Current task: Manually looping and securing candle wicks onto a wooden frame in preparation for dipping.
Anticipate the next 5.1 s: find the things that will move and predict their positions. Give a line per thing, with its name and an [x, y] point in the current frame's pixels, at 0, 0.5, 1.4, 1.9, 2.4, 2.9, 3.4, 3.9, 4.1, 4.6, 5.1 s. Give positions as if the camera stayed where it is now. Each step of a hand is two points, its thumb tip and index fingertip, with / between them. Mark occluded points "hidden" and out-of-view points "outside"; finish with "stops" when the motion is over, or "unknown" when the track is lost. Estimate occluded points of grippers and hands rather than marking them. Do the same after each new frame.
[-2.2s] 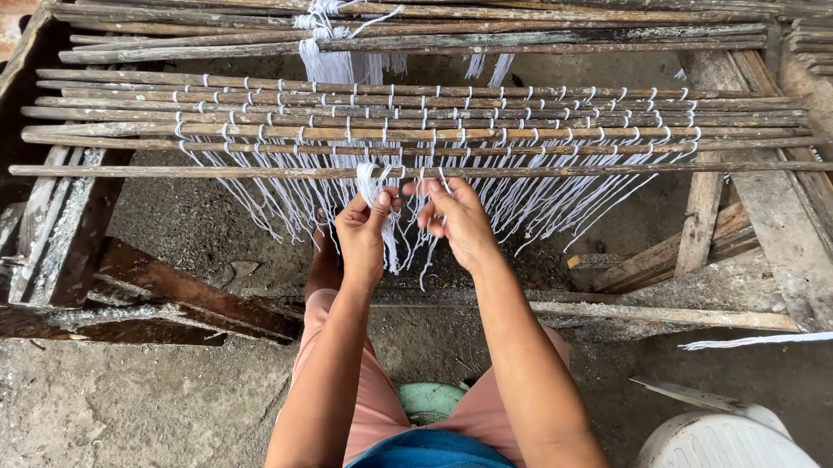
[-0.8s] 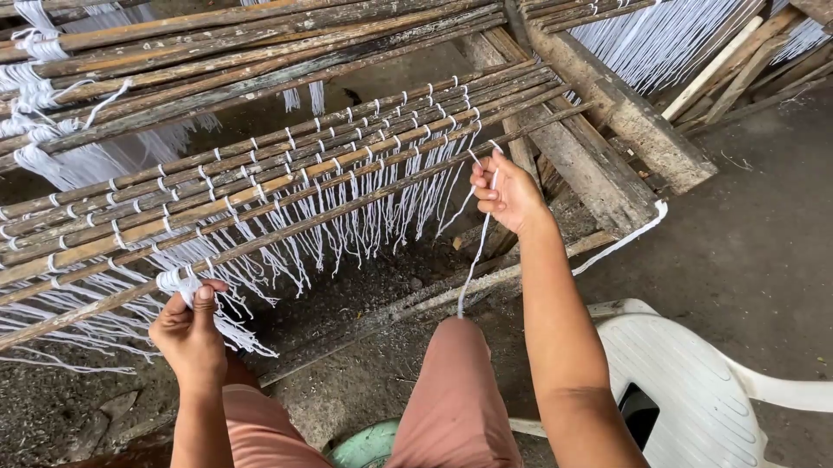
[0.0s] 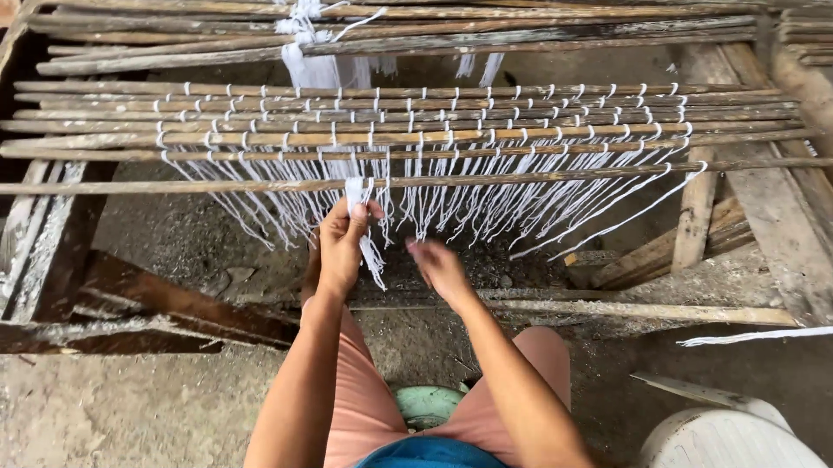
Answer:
light brown wooden rod: [416, 181] [408, 181] [436, 185] [441, 186] [407, 184] [403, 183] [406, 183] [417, 191] [411, 190] [428, 194] [429, 196]
left hand: [363, 199]/[380, 208] [364, 203]/[366, 208] [356, 200]/[362, 205] [354, 204]/[361, 208] [357, 207]/[363, 210] [357, 205]/[364, 210] [356, 206]/[366, 206] [358, 203]/[369, 213] [371, 206]/[381, 214] [356, 209]/[372, 225] [357, 210]/[373, 226]
right hand: [414, 253]/[411, 251] [371, 200]/[375, 194] [581, 185]/[559, 192] [602, 187]/[559, 205] [418, 295]/[411, 292] [393, 195]/[393, 192] [391, 190]/[391, 186] [408, 199]/[405, 200] [404, 198]/[400, 198] [530, 187]/[507, 197] [537, 188]/[509, 202]

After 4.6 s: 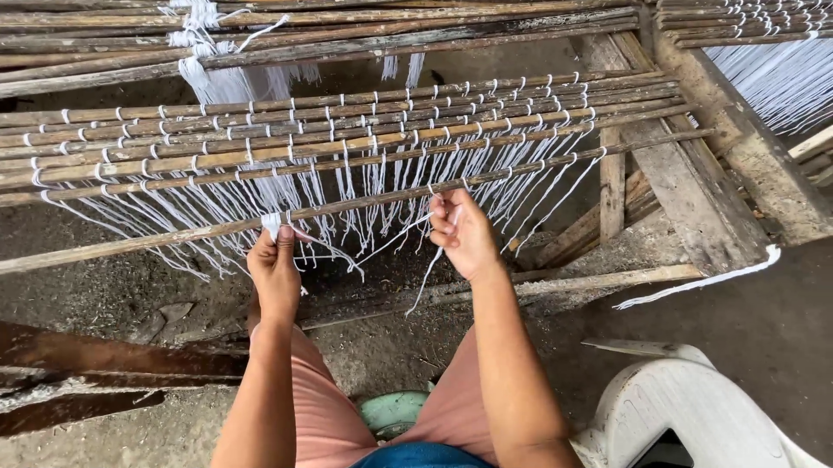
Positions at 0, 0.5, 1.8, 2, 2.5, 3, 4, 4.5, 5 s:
light brown wooden rod: [358, 203] [359, 204] [331, 207] [333, 204] [335, 203] [333, 207] [337, 204] [317, 206] [318, 205]
bunch of white wicks: [280, 241] [281, 242] [290, 256] [288, 246] [289, 241] [282, 243] [257, 251] stops
left hand: [284, 227]/[305, 242] [284, 228]/[305, 243] [273, 241]/[290, 236] [269, 239]/[292, 234] [276, 236]/[293, 233] [277, 230]/[287, 226] [252, 227]/[269, 230] [247, 231]/[261, 229] [248, 241]/[260, 238]
right hand: [456, 184]/[436, 196] [463, 184]/[440, 201] [355, 274]/[351, 273] [291, 234]/[291, 220] [293, 224]/[294, 214] [314, 217]/[313, 225] [409, 198]/[374, 227] [386, 356]/[395, 358] [267, 228]/[268, 222]

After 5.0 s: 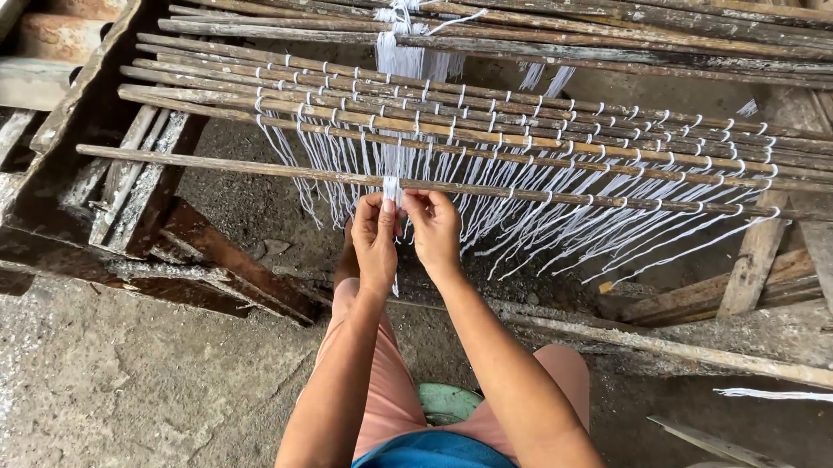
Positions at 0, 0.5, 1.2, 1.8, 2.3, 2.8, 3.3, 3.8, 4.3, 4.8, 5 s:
bunch of white wicks: [392, 213] [391, 214] [362, 207] [365, 207] [369, 212] [368, 205] [364, 199] [361, 207] [349, 205] [340, 209] [337, 205]
left hand: [386, 203]/[394, 203] [386, 201]/[397, 205] [347, 182]/[358, 187] [366, 184]/[376, 184] [372, 190]/[381, 188] [359, 199]/[368, 196] [359, 198]/[370, 200] [353, 202]/[367, 207] [317, 187]/[331, 197] [325, 199]/[338, 197] [323, 190]/[338, 190]
right hand: [400, 197]/[402, 192] [401, 204]/[407, 200] [430, 187]/[431, 185] [478, 190]/[445, 197] [426, 270]/[420, 278] [468, 249]/[470, 247] [465, 344]/[487, 330] [364, 201]/[365, 194] [399, 194]/[400, 196] [360, 190]/[362, 183] [374, 192]/[366, 192]

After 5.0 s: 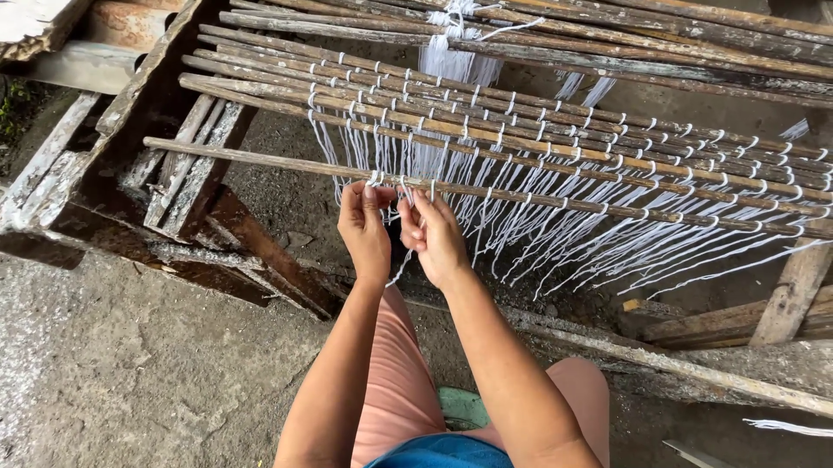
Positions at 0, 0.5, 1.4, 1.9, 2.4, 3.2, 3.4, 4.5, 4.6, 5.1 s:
bunch of white wicks: [379, 202] [378, 201] [379, 207] [374, 203] [365, 200] [340, 203] [333, 203] [300, 199] [303, 197] [322, 196]
left hand: [367, 186]/[380, 188] [371, 187]/[385, 191] [373, 190]/[383, 197] [356, 205]/[362, 202] [334, 193]/[338, 191] [329, 199]/[333, 197] [318, 206]/[332, 203] [289, 193]/[294, 194] [296, 196]/[301, 197] [275, 178]/[262, 161]
right hand: [416, 191]/[407, 191] [439, 191]/[419, 201] [413, 309]/[420, 315] [363, 208]/[360, 203] [373, 192]/[368, 191] [370, 217]/[357, 221] [391, 269]/[386, 276] [357, 204]/[344, 205] [363, 205]/[350, 205] [426, 308]/[415, 289]

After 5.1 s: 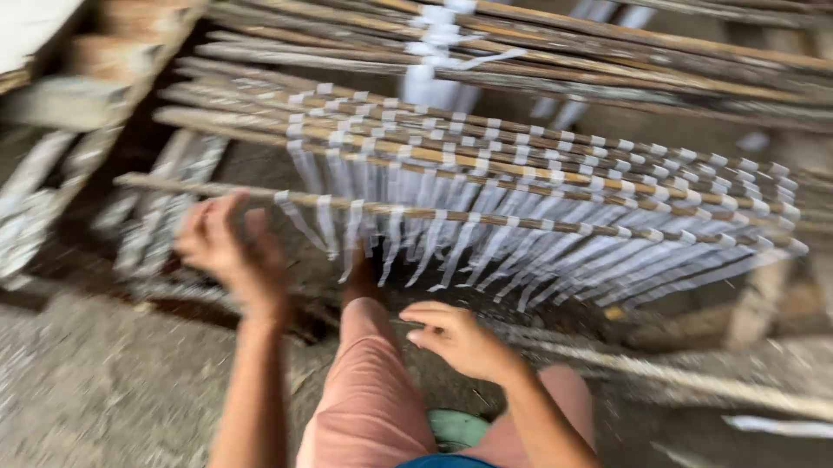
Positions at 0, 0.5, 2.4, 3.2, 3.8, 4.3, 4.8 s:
light brown wooden rod: [475, 217] [489, 210] [533, 202] hidden hidden hidden hidden
gray weathered wooden rod: hidden hidden hidden [518, 210] [551, 222] [500, 206] [509, 207]
bunch of white wicks: hidden hidden [498, 64] [404, 264] [479, 283] [463, 260] [461, 264]
left hand: [254, 212]/[240, 196] [231, 162]/[237, 156] outside [400, 183]/[411, 190] [491, 210]/[502, 231] [477, 225]/[477, 225] [464, 230]/[471, 232]
right hand: [413, 334]/[400, 315] outside outside [606, 229]/[600, 218] [596, 230]/[589, 219] [606, 223]/[599, 214] [517, 254]/[507, 249]

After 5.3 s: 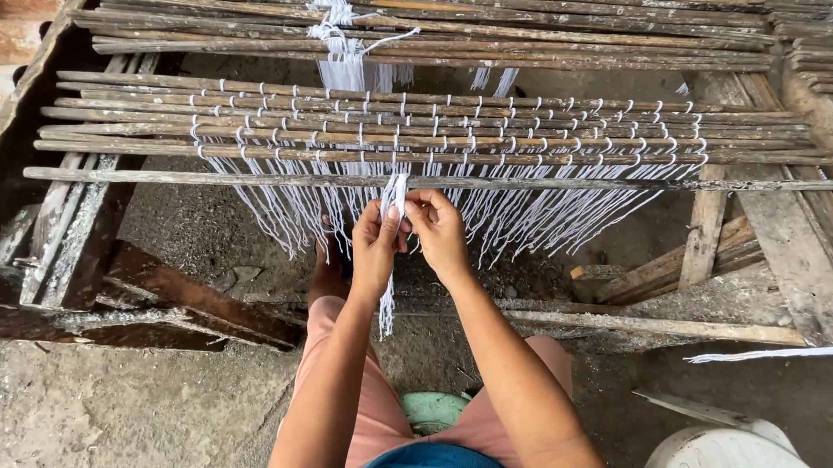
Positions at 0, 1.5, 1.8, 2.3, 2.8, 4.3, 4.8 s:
bunch of white wicks: [391, 241] [385, 232] [379, 223] [376, 219] [380, 236] [360, 227] [354, 227]
left hand: [393, 205]/[404, 218] [390, 201]/[387, 203] [389, 194]/[390, 208] [381, 205]/[381, 214] [386, 219]/[382, 223] [353, 196]/[360, 201] [358, 205]/[367, 210]
right hand: [402, 205]/[401, 200] [428, 198]/[423, 199] [430, 199]/[424, 200] [412, 213]/[410, 199] [390, 208]/[395, 199] [429, 197]/[426, 187] [460, 202]/[460, 193]

